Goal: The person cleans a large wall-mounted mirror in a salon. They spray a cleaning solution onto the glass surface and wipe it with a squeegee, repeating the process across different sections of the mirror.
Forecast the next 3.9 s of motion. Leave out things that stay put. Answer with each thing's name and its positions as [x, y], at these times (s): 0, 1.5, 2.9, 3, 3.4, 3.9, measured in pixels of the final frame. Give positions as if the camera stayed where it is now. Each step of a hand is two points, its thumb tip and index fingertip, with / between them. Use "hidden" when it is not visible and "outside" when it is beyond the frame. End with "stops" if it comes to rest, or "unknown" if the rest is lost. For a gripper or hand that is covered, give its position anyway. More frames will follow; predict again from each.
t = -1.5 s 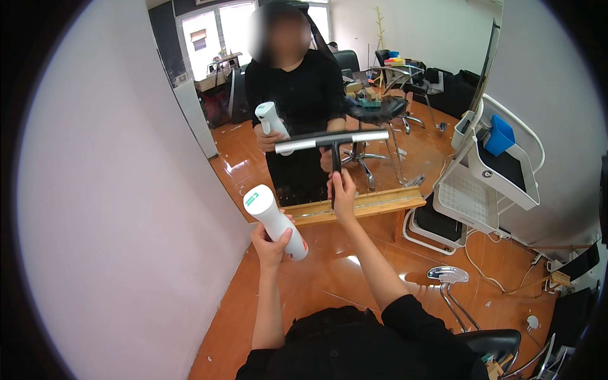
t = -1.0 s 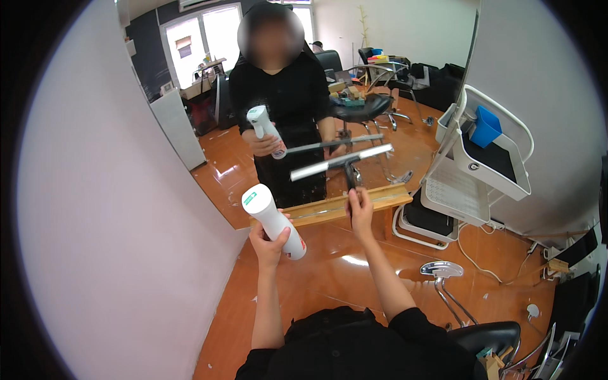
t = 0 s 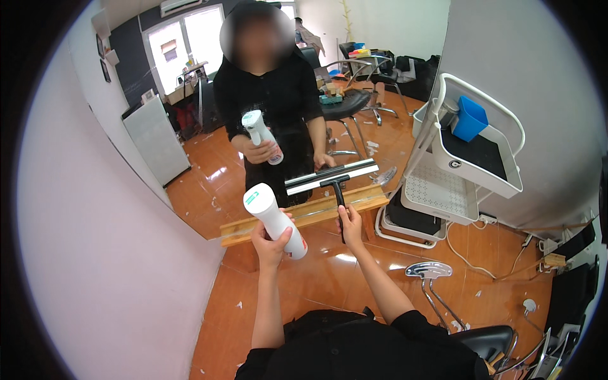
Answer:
white spray bottle: [275, 222] [308, 221] [269, 234] [259, 235] [230, 245] [191, 260]
black and silver squeegee: [337, 188] [399, 112] [403, 112] [395, 113] [343, 124] [212, 136]
left hand: [290, 228]/[280, 210] [321, 229]/[313, 211] [284, 244]/[276, 223] [274, 246]/[266, 225] [244, 255]/[236, 235] [203, 266]/[194, 248]
right hand: [342, 204]/[339, 212] [402, 132]/[393, 143] [404, 111]/[388, 113] [395, 113]/[379, 116] [341, 128]/[322, 134] [201, 151]/[197, 166]

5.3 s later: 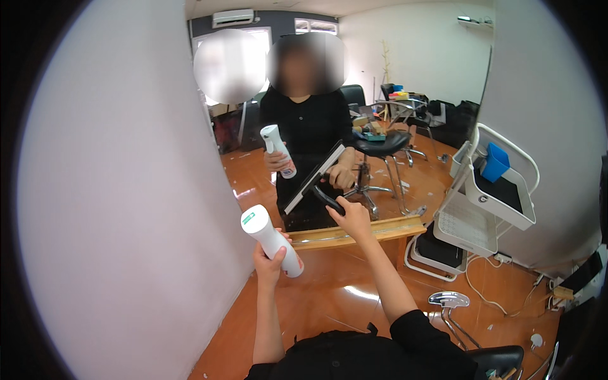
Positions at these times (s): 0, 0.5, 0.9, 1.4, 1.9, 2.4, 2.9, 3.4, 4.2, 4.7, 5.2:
white spray bottle: [272, 241] [332, 234] [349, 234] [374, 238] [409, 246] [404, 256] [415, 256] [407, 279] [323, 294] [301, 287] [276, 294]
black and silver squeegee: [318, 190] [424, 178] [424, 194] [421, 217] [416, 193] [384, 199] [356, 199] [325, 208] [236, 239] [227, 245] [262, 240]
left hand: [284, 246]/[277, 230] [343, 239]/[335, 224] [360, 238]/[353, 225] [383, 244]/[378, 232] [410, 249]/[403, 230] [389, 239]/[387, 230] [371, 242]/[361, 222] [344, 252]/[335, 232] [264, 278]/[254, 260] [263, 296]/[263, 287] [292, 310]/[277, 279]
right hand: [330, 207]/[341, 207] [426, 194]/[428, 199] [421, 208]/[420, 214] [416, 234]/[414, 229] [404, 237]/[407, 224] [397, 248]/[398, 230] [416, 247]/[425, 236] [412, 266]/[417, 255] [315, 286]/[321, 275] [290, 274]/[305, 269] [263, 293]/[277, 272]

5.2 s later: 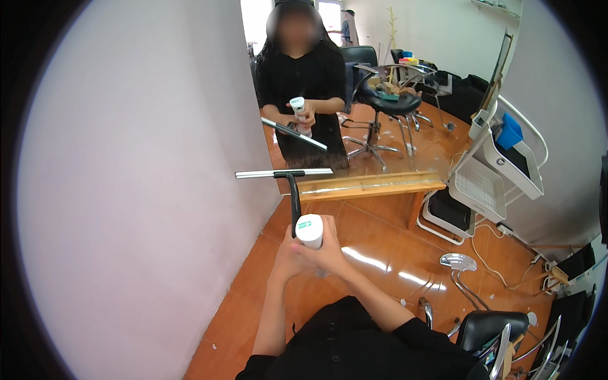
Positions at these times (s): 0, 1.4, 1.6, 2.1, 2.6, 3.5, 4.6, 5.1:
white spray bottle: [312, 242] [291, 236] [284, 239] [281, 243] [293, 235] [308, 232] [323, 223] [315, 224]
black and silver squeegee: [293, 184] [315, 132] [316, 152] [313, 198] [362, 120] [353, 170] [309, 149] [295, 135]
left hand: [326, 261]/[309, 228] [306, 241]/[290, 226] [298, 243]/[282, 229] [294, 247]/[281, 235] [308, 239]/[294, 226] [322, 237]/[311, 223] [338, 229]/[324, 213] [331, 227]/[314, 212]
right hand: [297, 242]/[311, 219] [314, 154]/[308, 162] [314, 173]/[310, 180] [314, 213]/[312, 222] [359, 148]/[354, 147] [350, 190]/[350, 191] [333, 172]/[338, 162] [315, 150]/[323, 143]

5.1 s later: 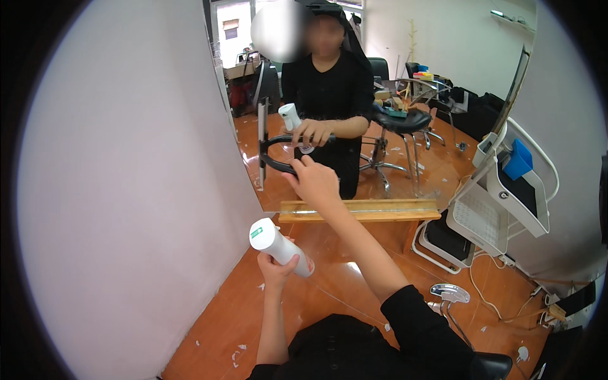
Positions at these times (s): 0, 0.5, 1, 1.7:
white spray bottle: [282, 249] [312, 240] [322, 240] [335, 239]
black and silver squeegee: [267, 159] [370, 152] [376, 197] [439, 164]
left hand: [298, 254]/[283, 237] [327, 249]/[316, 230] unknown
right hand: [286, 174]/[296, 168] [379, 175]/[385, 171] [373, 215]/[373, 216] [426, 183]/[424, 192]

